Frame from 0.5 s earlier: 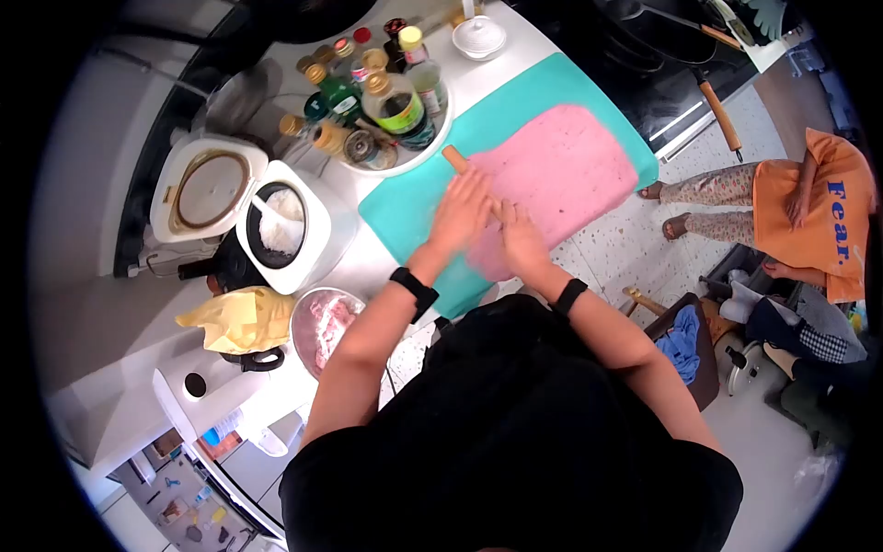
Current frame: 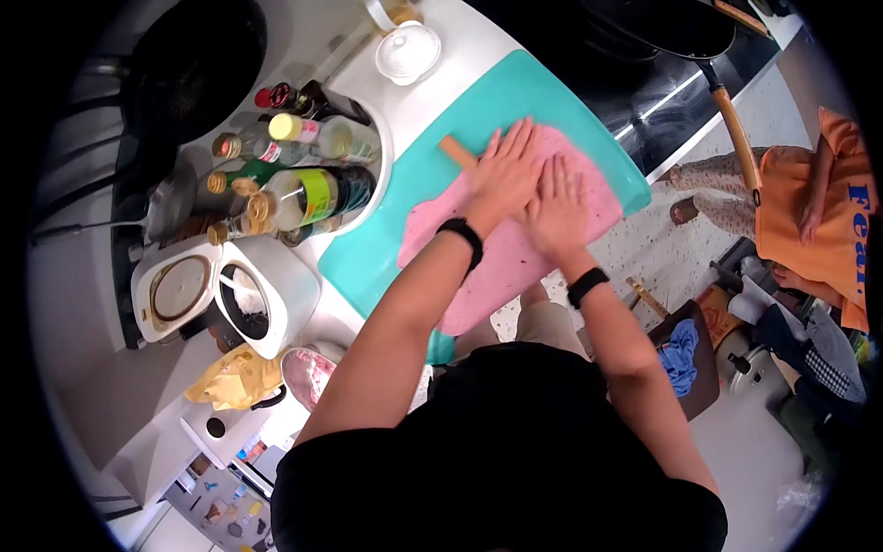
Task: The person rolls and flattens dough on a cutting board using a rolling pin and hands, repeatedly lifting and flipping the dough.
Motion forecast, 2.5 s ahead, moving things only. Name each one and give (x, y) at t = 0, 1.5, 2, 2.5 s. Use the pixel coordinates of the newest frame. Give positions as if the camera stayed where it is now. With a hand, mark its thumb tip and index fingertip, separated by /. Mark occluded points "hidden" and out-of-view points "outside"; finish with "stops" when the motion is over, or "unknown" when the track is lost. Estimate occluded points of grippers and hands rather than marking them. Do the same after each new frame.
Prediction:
wooden rolling pin: (505, 190) (567, 123) (564, 178) (608, 169)
left hand: (536, 163)/(532, 128) (573, 75)/(572, 36) (559, 183)/(566, 143) (617, 128)/(626, 100)
right hand: (530, 193)/(549, 160) (587, 124)/(603, 100) (587, 205)/(595, 188) (612, 162)/(638, 144)

